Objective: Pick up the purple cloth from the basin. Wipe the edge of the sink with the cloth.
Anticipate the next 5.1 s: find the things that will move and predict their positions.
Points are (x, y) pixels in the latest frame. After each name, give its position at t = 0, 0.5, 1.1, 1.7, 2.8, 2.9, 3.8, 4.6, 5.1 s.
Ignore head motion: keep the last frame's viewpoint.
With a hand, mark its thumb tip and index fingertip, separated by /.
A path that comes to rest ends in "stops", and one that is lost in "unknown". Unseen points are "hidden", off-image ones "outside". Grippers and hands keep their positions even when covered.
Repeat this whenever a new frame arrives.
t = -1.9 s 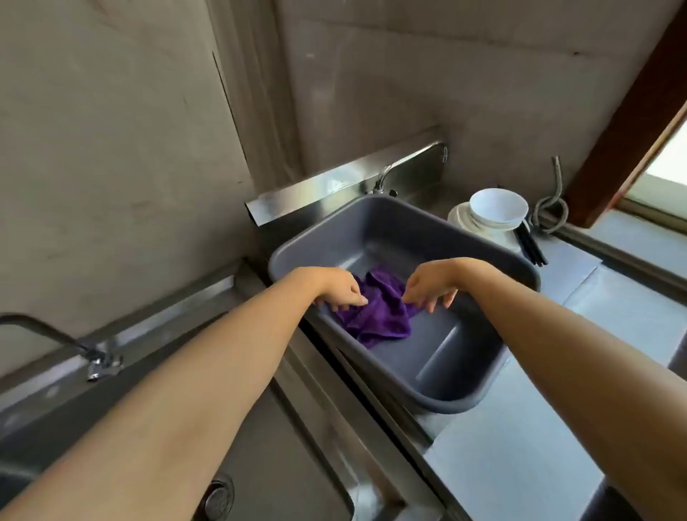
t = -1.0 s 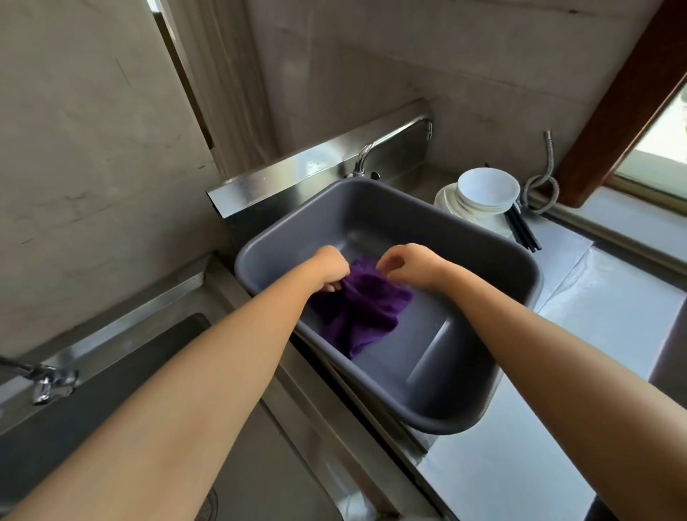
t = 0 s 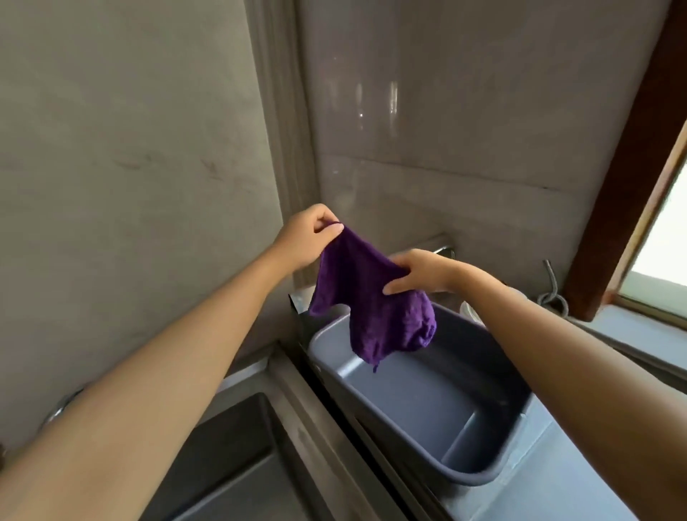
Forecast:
purple cloth: (372, 298) (275, 314) (79, 431) outside outside outside outside (86, 473) outside
left hand: (339, 226)/(338, 229) (204, 253)/(203, 259) (42, 375)/(54, 373) outside outside outside outside outside outside
right hand: (382, 292)/(382, 285) (328, 287)/(342, 293) (102, 377)/(81, 378) outside outside outside outside (76, 478)/(98, 456) outside/(14, 513)

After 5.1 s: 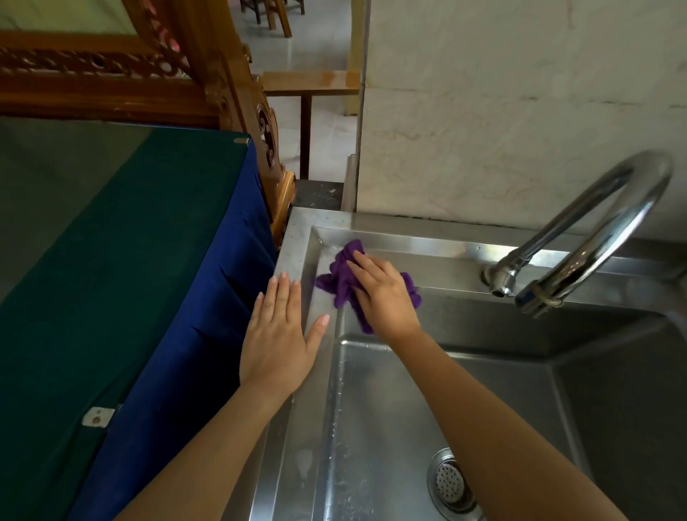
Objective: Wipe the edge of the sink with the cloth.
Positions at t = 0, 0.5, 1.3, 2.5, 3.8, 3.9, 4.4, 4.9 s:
purple cloth: (354, 279) (455, 262) (355, 273) (318, 235) (247, 426) (236, 455) outside outside
left hand: (323, 315)/(291, 274) (323, 315)/(291, 274) (329, 315)/(291, 271) (318, 333)/(286, 301) outside/(241, 511) outside outside outside
right hand: (356, 285)/(351, 262) (455, 252)/(482, 244) (348, 263)/(353, 239) (313, 214)/(315, 201) (234, 449)/(231, 397) (224, 484)/(222, 425) outside outside

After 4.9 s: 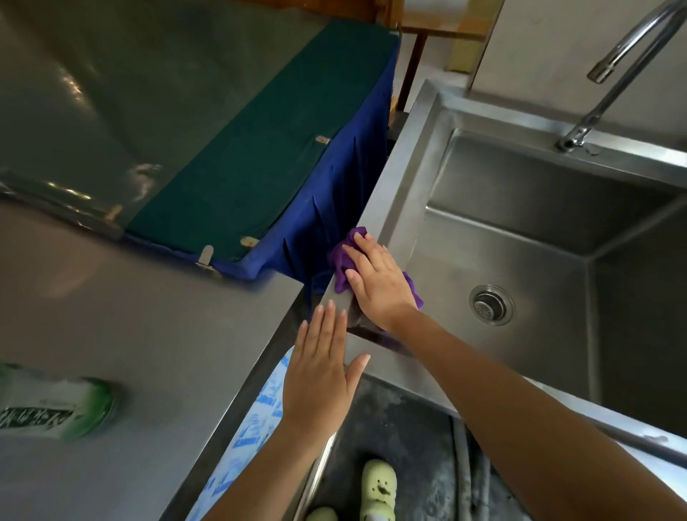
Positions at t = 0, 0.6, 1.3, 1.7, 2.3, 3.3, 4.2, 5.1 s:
purple cloth: (356, 263) (381, 332) (383, 293) (407, 230) (390, 271) (566, 406) (653, 467) (636, 370)
left hand: (362, 345)/(336, 313) (366, 366)/(333, 323) (371, 346)/(343, 304) (383, 293)/(355, 261) (382, 295)/(353, 266) (433, 376)/(404, 339) (433, 378)/(409, 339) (686, 345)/(681, 344)
right hand: (350, 267)/(347, 242) (370, 337)/(366, 324) (380, 289)/(382, 263) (406, 222)/(404, 202) (391, 270)/(385, 241) (547, 405)/(544, 390) (620, 449)/(615, 429) (651, 371)/(643, 317)

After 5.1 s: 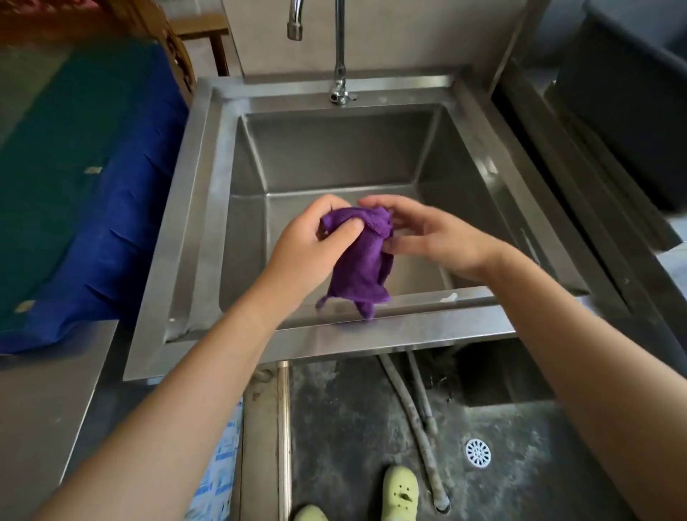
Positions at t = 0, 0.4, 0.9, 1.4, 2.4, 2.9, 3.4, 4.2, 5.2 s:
purple cloth: (360, 256) (390, 230) (412, 313) (420, 304) (453, 306) (576, 291) (558, 263) (575, 275) (581, 280)
left hand: (362, 221)/(360, 222) (362, 223)/(355, 218) (390, 303)/(379, 297) (373, 311)/(352, 287) (380, 314)/(357, 290) (494, 310)/(471, 274) (523, 300)/(490, 268) (517, 301)/(491, 268) (519, 301)/(486, 272)
right hand: (381, 250)/(360, 213) (441, 222)/(434, 200) (435, 301)/(422, 277) (381, 317)/(380, 304) (414, 307)/(424, 307) (544, 291)/(541, 285) (541, 268)/(533, 251) (557, 280)/(541, 264) (567, 281)/(557, 281)

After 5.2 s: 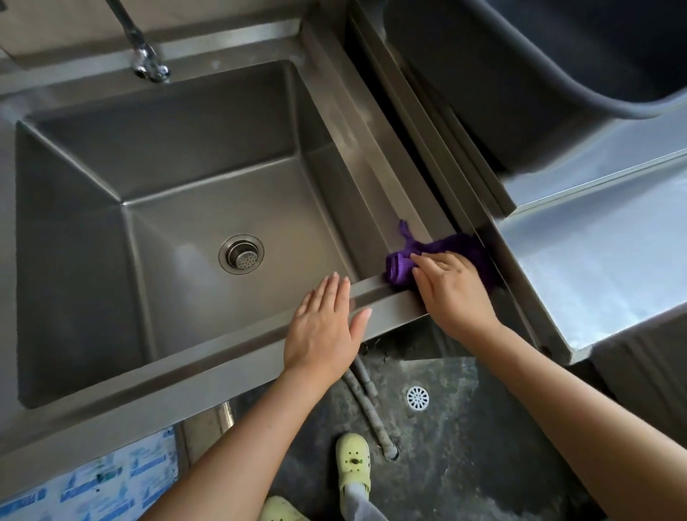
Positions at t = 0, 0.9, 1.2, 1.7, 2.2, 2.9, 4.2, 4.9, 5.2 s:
purple cloth: (435, 261) (401, 216) (387, 196) (361, 144) (332, 96) (311, 61) (305, 49) (288, 57) (235, 37)
left hand: (367, 308)/(344, 271) (400, 232)/(399, 207) (398, 210)/(387, 184) (368, 152)/(359, 128) (337, 102)/(331, 79) (317, 67)/(312, 50) (312, 60)/(305, 39) (209, 83)/(192, 49) (216, 95)/(183, 61)
right hand: (419, 267)/(417, 263) (421, 231)/(418, 192) (405, 210)/(415, 170) (378, 169)/(397, 132) (355, 129)/(370, 96) (336, 90)/(349, 62) (326, 68)/(327, 30) (295, 67)/(298, 56) (238, 45)/(243, 28)

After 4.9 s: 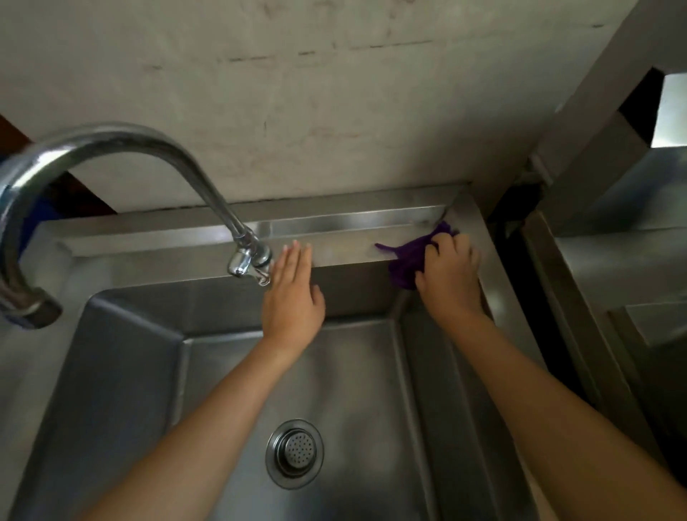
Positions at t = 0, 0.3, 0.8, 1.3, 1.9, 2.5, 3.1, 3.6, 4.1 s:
purple cloth: (421, 257) (360, 233) (345, 235) (422, 253) (426, 206) (450, 257) (380, 207) (383, 226) (306, 238)
left hand: (313, 283)/(305, 241) (318, 295)/(289, 249) (319, 295)/(289, 250) (378, 269)/(364, 225) (384, 277)/(367, 229) (383, 273)/(367, 225) (377, 270)/(361, 226) (331, 285)/(305, 240) (261, 319)/(245, 281)
right hand: (427, 271)/(435, 258) (363, 246)/(373, 223) (348, 253)/(354, 240) (422, 275)/(434, 267) (430, 219)/(440, 192) (449, 274)/(466, 245) (369, 220)/(381, 204) (377, 239)/(391, 215) (303, 254)/(312, 229)

